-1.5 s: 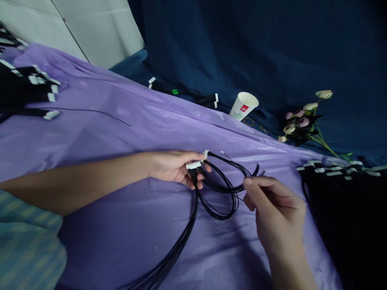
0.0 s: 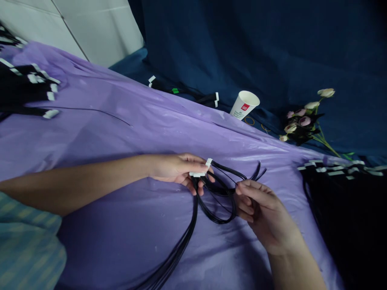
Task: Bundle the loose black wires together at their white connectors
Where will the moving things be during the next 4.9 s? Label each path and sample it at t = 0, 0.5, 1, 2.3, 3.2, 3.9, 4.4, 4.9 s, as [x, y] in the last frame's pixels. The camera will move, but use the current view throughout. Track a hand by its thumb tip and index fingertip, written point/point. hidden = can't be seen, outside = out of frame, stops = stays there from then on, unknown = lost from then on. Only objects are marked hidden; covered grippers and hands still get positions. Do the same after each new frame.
black wire bundle with white connectors: [198, 184] [198, 186] [197, 186] [202, 173] stops
left hand: [212, 170]/[213, 177] [208, 171]/[215, 181] [212, 173]/[214, 182] [209, 153]/[211, 166] stops
right hand: [235, 185]/[238, 195] [227, 182]/[224, 179] [227, 179]/[222, 180] [225, 181]/[222, 176] [214, 187]/[214, 179] [218, 187]/[214, 190] [222, 185]/[222, 184] [279, 186]/[294, 177]

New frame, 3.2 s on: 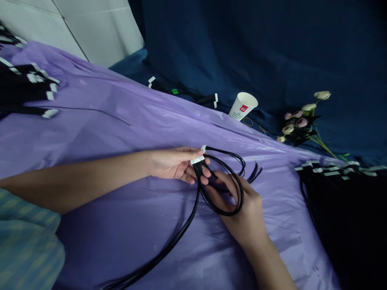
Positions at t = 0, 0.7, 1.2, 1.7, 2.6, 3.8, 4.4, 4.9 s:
black wire bundle with white connectors: [200, 172] [201, 172] [201, 173] [201, 173] [200, 179] stops
left hand: [207, 153]/[209, 164] [206, 152]/[211, 163] [207, 153]/[211, 165] [207, 152]/[212, 165] [207, 161]/[210, 174] [207, 161]/[210, 174] [205, 162]/[212, 174] [208, 164]/[209, 176]
right hand: [212, 187]/[212, 178] [216, 186]/[212, 189] [219, 184]/[220, 183] [274, 185]/[289, 176] [236, 180]/[240, 174] [237, 180]/[240, 178] stops

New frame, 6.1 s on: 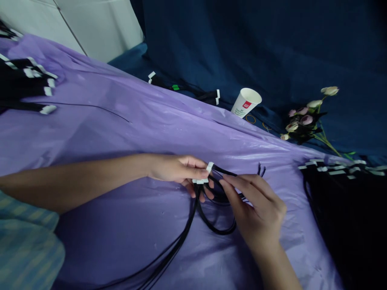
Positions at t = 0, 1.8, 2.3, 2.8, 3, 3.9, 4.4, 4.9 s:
black wire bundle with white connectors: [200, 190] [202, 176] [204, 173] stops
left hand: [215, 175]/[212, 187] [210, 156]/[214, 166] [210, 153]/[216, 164] [207, 152]/[216, 161] [207, 153]/[217, 162] [211, 154]/[216, 164] stops
right hand: [226, 183]/[223, 178] [232, 179]/[245, 169] [221, 188]/[226, 196] [210, 191]/[205, 189] [211, 195]/[205, 189] [220, 193]/[215, 194] [246, 176]/[242, 178] [276, 179]/[261, 167]

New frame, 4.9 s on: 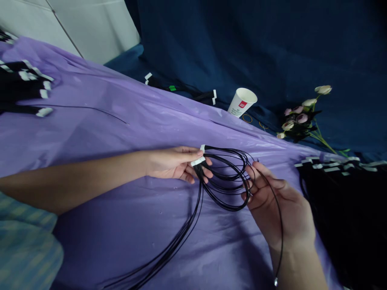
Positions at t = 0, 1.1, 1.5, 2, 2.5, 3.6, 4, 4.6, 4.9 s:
black wire bundle with white connectors: [201, 172] [198, 170] [197, 174] [198, 176] [198, 179] [196, 181] stops
left hand: [205, 153]/[211, 164] [207, 151]/[209, 163] [205, 158]/[211, 166] [205, 157]/[210, 168] [209, 160]/[208, 173] [208, 163]/[208, 176] [208, 164]/[209, 177] [209, 165]/[208, 177] [209, 169]/[208, 179]
right hand: [269, 177]/[255, 165] [268, 173]/[260, 173] [224, 176]/[216, 174] [238, 172]/[228, 167] [257, 181]/[260, 171] [230, 179]/[228, 180] [231, 177]/[231, 175] [230, 175]/[226, 179] [226, 176]/[226, 176]

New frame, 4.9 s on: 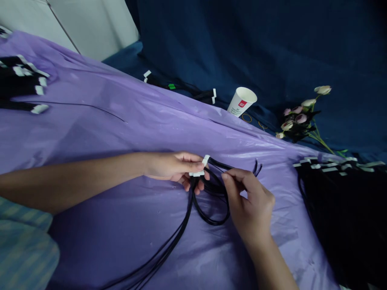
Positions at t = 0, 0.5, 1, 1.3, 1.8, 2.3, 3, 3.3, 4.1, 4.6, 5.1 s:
black wire bundle with white connectors: [195, 184] [195, 185] [196, 178] [197, 170] [198, 167] [199, 169] [199, 169] [198, 173] [196, 180] [195, 182] [194, 188]
left hand: [208, 168]/[206, 179] [209, 170]/[205, 181] [206, 162]/[205, 173] [204, 150]/[207, 161] [201, 147]/[210, 158] [204, 149]/[210, 161] [202, 151]/[211, 161] [203, 156]/[210, 165] [207, 162]/[207, 175] [207, 166]/[206, 179] [209, 175]/[206, 187]
right hand: [225, 176]/[225, 175] [223, 175]/[220, 174] [229, 173]/[234, 166] [235, 172]/[251, 171] [216, 181]/[213, 182] [221, 183]/[219, 186] [255, 182]/[254, 176] [292, 183]/[299, 175] [239, 183]/[236, 179] [234, 182]/[231, 179] [224, 184]/[219, 179]

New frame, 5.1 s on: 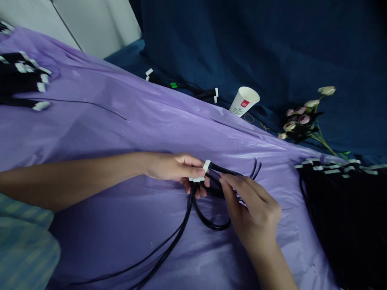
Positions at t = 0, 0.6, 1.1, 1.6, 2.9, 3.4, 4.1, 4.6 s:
black wire bundle with white connectors: [196, 188] [196, 185] [199, 174] [201, 172] [199, 173] [199, 175] [197, 182] [197, 183]
left hand: [211, 175]/[208, 187] [210, 170]/[207, 183] [206, 155]/[210, 167] [203, 152]/[211, 164] [207, 155]/[210, 167] [208, 156]/[209, 168] [209, 167]/[209, 178] [210, 169]/[209, 179]
right hand: [226, 185]/[221, 179] [230, 182]/[226, 174] [234, 181]/[244, 185] [207, 190]/[203, 194] [315, 180]/[310, 172] [284, 180]/[278, 178] [240, 182]/[237, 189] [236, 184]/[236, 195]

